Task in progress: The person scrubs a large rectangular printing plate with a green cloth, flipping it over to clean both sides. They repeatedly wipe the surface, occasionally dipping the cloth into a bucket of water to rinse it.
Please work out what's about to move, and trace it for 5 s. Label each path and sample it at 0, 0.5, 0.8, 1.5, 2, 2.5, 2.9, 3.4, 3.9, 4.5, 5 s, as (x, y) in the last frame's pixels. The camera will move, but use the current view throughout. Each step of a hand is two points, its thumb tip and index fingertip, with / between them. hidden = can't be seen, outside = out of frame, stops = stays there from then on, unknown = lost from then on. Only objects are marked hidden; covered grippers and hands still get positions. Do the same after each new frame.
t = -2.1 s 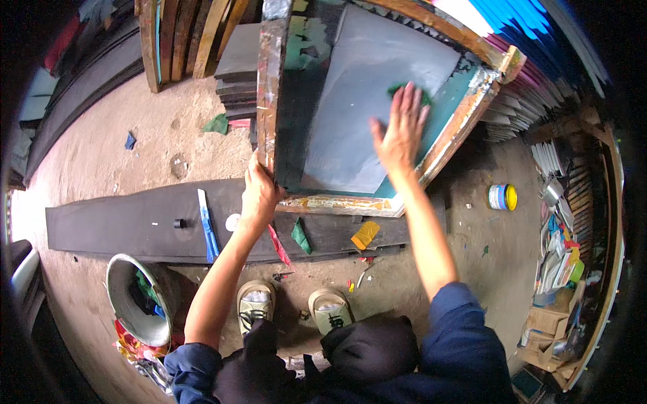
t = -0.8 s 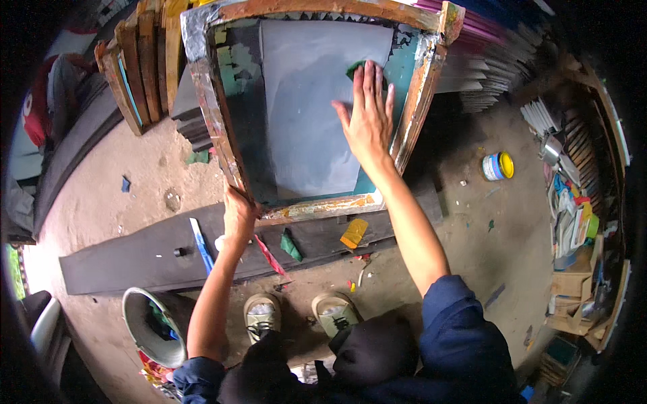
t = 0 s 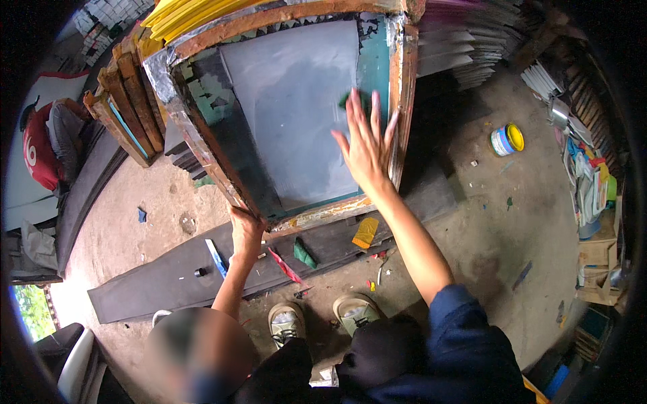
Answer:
wooden screen printing frame: (293, 116) (305, 116) (302, 109) (308, 108) (306, 112) (308, 111) (306, 111) (302, 114) (309, 114) (304, 121) (301, 135)
green cloth: (354, 101) (306, 131) (287, 169) (278, 152) (290, 189) (286, 160) (287, 166) (288, 173) (338, 138) (315, 252) (320, 243)
left hand: (259, 215)/(242, 204) (263, 217)/(242, 199) (266, 216)/(242, 197) (270, 214)/(240, 191) (274, 218)/(242, 193) (276, 217)/(244, 194) (270, 215)/(237, 192) (268, 211)/(235, 193) (269, 219)/(239, 197) (266, 220)/(242, 199) (287, 267)/(276, 248)
right hand: (337, 130)/(354, 97) (317, 151)/(311, 117) (306, 191)/(290, 166) (296, 152)/(279, 145) (287, 191)/(281, 176) (301, 161)/(296, 156) (300, 194)/(293, 191) (300, 164)/(297, 165) (349, 136)/(351, 136) (328, 246)/(324, 239) (334, 246)/(337, 235)

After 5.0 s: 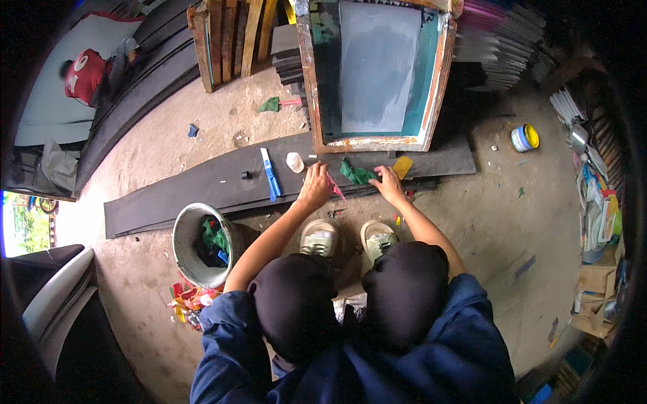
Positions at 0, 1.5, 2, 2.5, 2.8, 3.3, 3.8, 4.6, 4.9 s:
green cloth: (363, 176) (393, 106) (392, 125) (404, 96) (400, 127) (402, 132) (380, 165) (384, 159) (384, 159)
green cloth: (347, 170) (347, 170) (347, 170) (347, 170) (347, 170) (347, 170) (347, 170) (411, 81) (405, 90)
left hand: (333, 184)/(330, 164) (351, 173)/(344, 147) (355, 174)/(346, 147) (354, 173)/(344, 146) (356, 174)/(345, 146) (351, 175)/(342, 146) (352, 180)/(341, 169) (342, 151)/(334, 129) (330, 138)/(315, 114)
right hand: (375, 181)/(379, 172) (395, 115)/(394, 112) (396, 128)/(395, 126) (407, 102)/(407, 101) (406, 126)/(406, 124) (402, 137)/(404, 134) (390, 174)/(387, 160) (415, 84)/(416, 81) (410, 101)/(408, 95)

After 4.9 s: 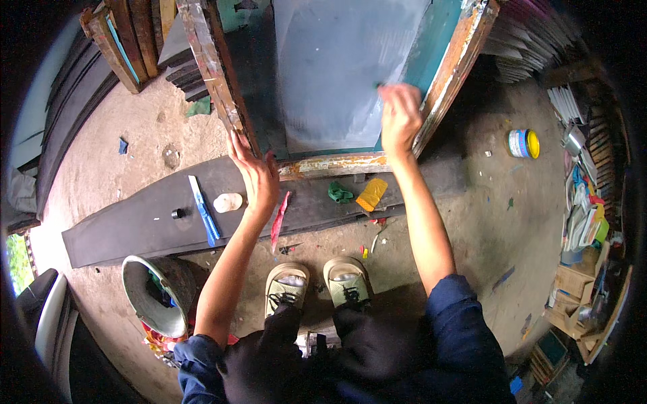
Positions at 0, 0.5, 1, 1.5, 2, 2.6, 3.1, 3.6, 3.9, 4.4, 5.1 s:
wooden screen printing frame: (342, 73) (345, 55) (335, 52) (338, 51) (338, 53) (343, 50) (341, 51) (347, 49) (348, 51) (345, 49) (354, 45)
green cloth: (381, 88) (370, 120) (373, 127) (378, 103) (401, 66) (382, 94) (393, 57) (393, 53) (403, 23) (373, 13) (347, 151)
left hand: (267, 158)/(238, 134) (257, 158)/(240, 133) (260, 158)/(238, 135) (255, 158)/(239, 135) (261, 160)/(238, 137) (262, 159)/(248, 136) (264, 157)/(244, 134) (266, 156)/(250, 133) (265, 157)/(246, 136) (264, 160)/(252, 135) (265, 163)/(252, 136)
right hand: (387, 102)/(385, 95) (372, 120)/(372, 119) (384, 117)/(386, 117) (380, 106)/(382, 105) (403, 70)/(405, 70) (381, 101)/(383, 101) (399, 71)/(397, 68) (404, 72)/(396, 59) (415, 40)/(403, 27) (386, 40)/(376, 32) (355, 148)/(349, 147)

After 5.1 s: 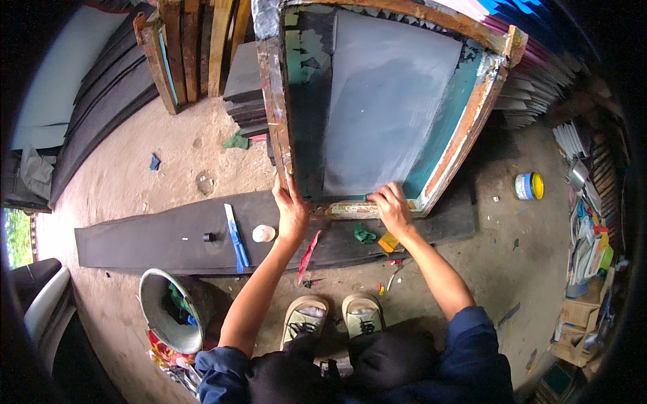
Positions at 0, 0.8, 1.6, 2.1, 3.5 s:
wooden screen printing frame: (384, 106) (378, 114) (389, 105) (396, 108) (392, 121)
green cloth: (370, 198) (362, 170) (367, 171) (357, 181) (337, 256)
right hand: (377, 196)/(372, 195) (374, 172)/(371, 172) (379, 177)/(375, 176) (370, 185)/(365, 183) (358, 233)/(353, 231)

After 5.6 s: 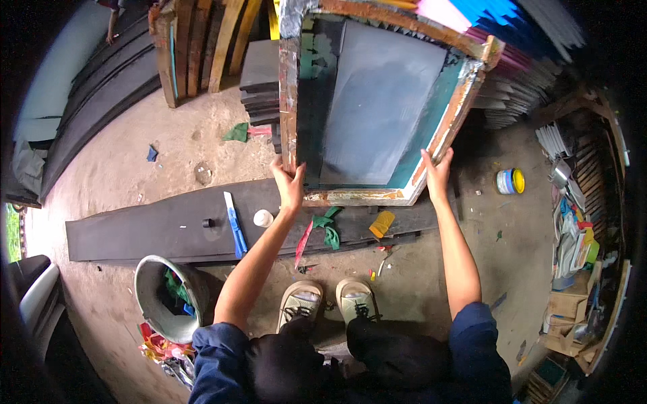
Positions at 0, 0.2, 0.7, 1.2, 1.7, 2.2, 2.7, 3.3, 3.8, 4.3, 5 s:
wooden screen printing frame: (379, 106) (364, 117) (377, 144) (342, 179) (206, 92) (162, 126) (243, 118) (361, 30) (458, 72) (375, 85) (341, 107)
left hand: (305, 166)/(279, 155) (288, 167)/(278, 163) (278, 176)/(283, 188) (200, 204)/(211, 188) (98, 210)/(124, 183) (105, 200)/(122, 195) (199, 156)/(184, 170) (438, 281)/(434, 186) (249, 81)/(264, 91) (262, 106)/(277, 107) (259, 132)/(258, 140)
right hand: (429, 150)/(447, 143) (425, 153)/(441, 145) (457, 163)/(463, 156) (448, 155)/(444, 143) (432, 164)/(420, 161) (380, 214)/(382, 199) (210, 104)/(198, 101) (607, 219)/(505, 81) (619, 182)/(595, 141) (491, 117)/(468, 106) (423, 122)/(414, 119)

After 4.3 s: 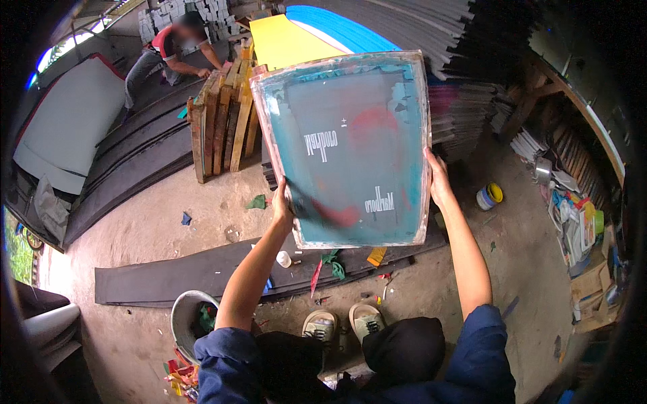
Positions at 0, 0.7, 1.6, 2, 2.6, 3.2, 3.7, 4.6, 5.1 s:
wooden screen printing frame: (349, 154) (334, 174) (342, 177) (342, 177) (342, 177) (342, 177) (342, 177) (339, 171) (340, 167)
green cloth: (338, 270) (338, 270) (338, 270) (338, 270) (335, 252) (357, 208) (361, 227) (394, 124) (379, 119)
left hand: (282, 178)/(292, 180) (281, 197)/(280, 205) (265, 249)/(260, 247) (315, 276)/(314, 271) (330, 256)/(327, 253) (352, 213)/(347, 202) (346, 227)/(346, 225) (293, 192)/(274, 178) (293, 192)/(277, 176)
right hand: (427, 150)/(417, 149) (396, 173)/(392, 173) (403, 199)/(400, 200) (346, 270)/(349, 266) (336, 246)/(337, 246) (370, 203)/(372, 196) (363, 227)/(360, 223) (386, 132)/(397, 122) (348, 145)/(369, 122)

